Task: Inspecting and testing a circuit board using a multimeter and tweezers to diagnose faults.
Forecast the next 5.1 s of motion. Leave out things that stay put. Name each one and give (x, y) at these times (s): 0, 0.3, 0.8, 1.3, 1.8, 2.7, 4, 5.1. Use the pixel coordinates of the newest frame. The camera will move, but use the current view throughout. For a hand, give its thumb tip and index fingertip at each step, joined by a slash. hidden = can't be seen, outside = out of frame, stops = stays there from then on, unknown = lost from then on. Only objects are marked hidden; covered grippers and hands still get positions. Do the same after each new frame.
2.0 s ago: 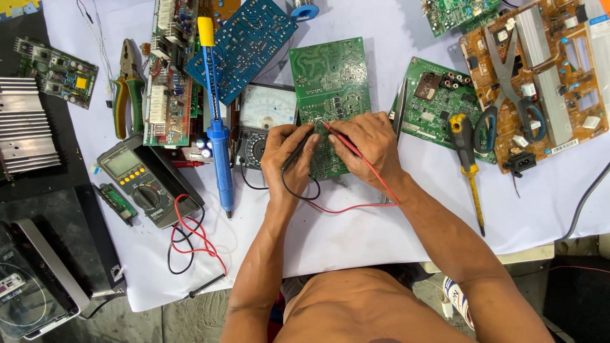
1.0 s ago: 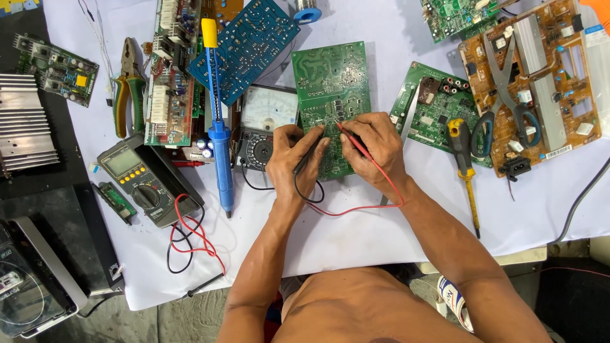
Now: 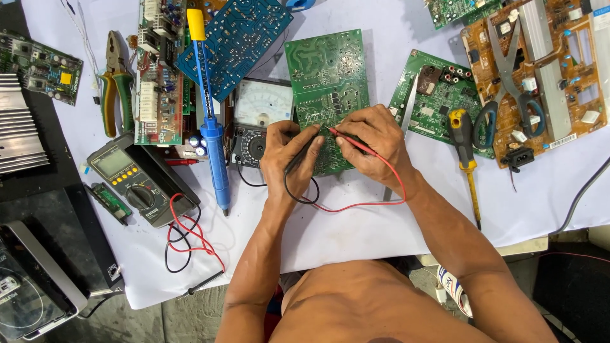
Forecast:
red multimeter probe: (353, 141) (362, 144) (362, 149) (363, 148) (361, 148) (358, 146) (352, 151) (359, 160)
left hand: (319, 136)/(316, 126) (327, 142)/(324, 131) (327, 146)/(324, 135) (325, 146)/(324, 136) (323, 148)/(322, 137) (319, 149)/(317, 138) stops
right hand: (337, 136)/(335, 130) (347, 138)/(348, 131) (346, 145)/(347, 137) (348, 142)/(348, 134) (347, 143)/(347, 133) (345, 141)/(344, 131) (339, 147)/(337, 136) (344, 156)/(341, 147)

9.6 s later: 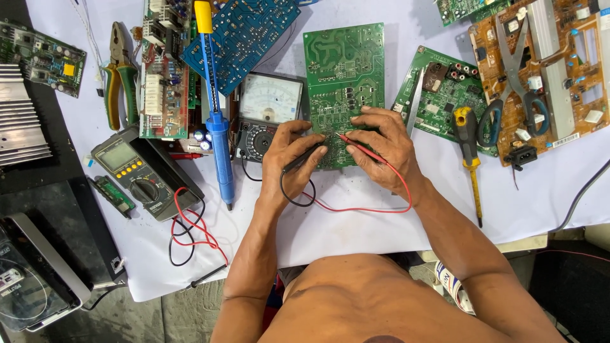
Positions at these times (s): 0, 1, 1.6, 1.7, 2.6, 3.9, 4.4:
large green circuit board: (345, 96) (345, 97) (345, 97) (345, 96) (348, 103) (342, 117) (372, 112)
red multimeter probe: (362, 148) (363, 149) (364, 150) (365, 150) (359, 164) (405, 113) (437, 106)
black multimeter probe: (300, 158) (295, 159) (295, 159) (295, 159) (281, 155) (267, 131) (317, 109)
left hand: (324, 146)/(323, 136) (320, 149)/(320, 141) (319, 151)/(319, 142) (319, 151)/(319, 144) (313, 144)/(313, 138) (295, 106)/(295, 103) (341, 86)/(336, 78)
right hand: (347, 146)/(345, 135) (348, 145)/(347, 136) (349, 147)/(349, 138) (349, 147)/(348, 138) (345, 161)/(344, 152) (382, 112)/(387, 82) (424, 95)/(428, 78)

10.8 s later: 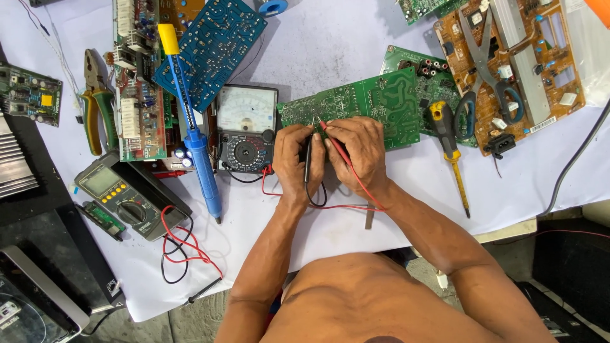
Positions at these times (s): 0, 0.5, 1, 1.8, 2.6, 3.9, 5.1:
red multimeter probe: (335, 143) (333, 146) (334, 147) (333, 143) (384, 111) (357, 140) (382, 130)
black multimeter probe: (309, 158) (300, 155) (306, 158) (307, 159) (310, 163) (322, 158) (315, 161)
left hand: (315, 133)/(312, 130) (310, 131)/(306, 127) (315, 132)/(311, 129) (317, 134)/(312, 131) (324, 138)/(319, 134) (337, 136)/(332, 129) (333, 138)/(328, 133)
right hand: (326, 138)/(327, 131) (324, 142)/(325, 134) (323, 142)/(325, 135) (323, 140)/(324, 132) (376, 106)/(377, 99) (345, 135)/(347, 130) (372, 125)/(377, 117)

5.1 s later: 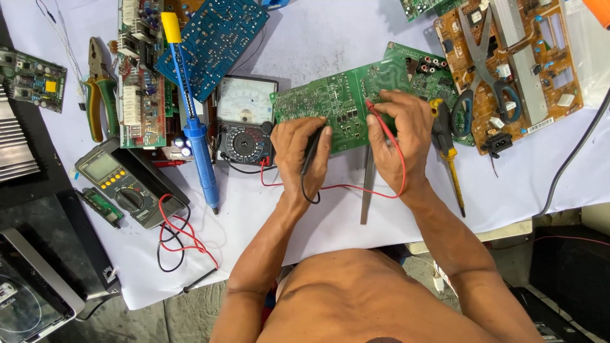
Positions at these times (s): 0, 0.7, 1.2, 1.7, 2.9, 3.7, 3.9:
large green circuit board: (343, 108) (343, 105) (341, 96) (341, 96) (350, 96) stops
red multimeter probe: (379, 121) (377, 114) (378, 99) (379, 106) (369, 116) (364, 88) (333, 126)
black multimeter probe: (312, 151) (293, 122) (316, 152) (315, 150) (296, 122) (294, 154) (299, 142)
left hand: (330, 128)/(325, 122) (313, 98)/(310, 91) (331, 131)/(328, 124) (333, 128)/(329, 120) (310, 97)/(305, 90) (307, 137)/(301, 127) (310, 124)/(304, 114)
right hand: (369, 116)/(375, 109) (364, 111)/(369, 105) (368, 90)/(372, 88) (368, 100)/(371, 96) (353, 109)/(362, 103) (345, 81)/(355, 72) (318, 123)/(323, 115)

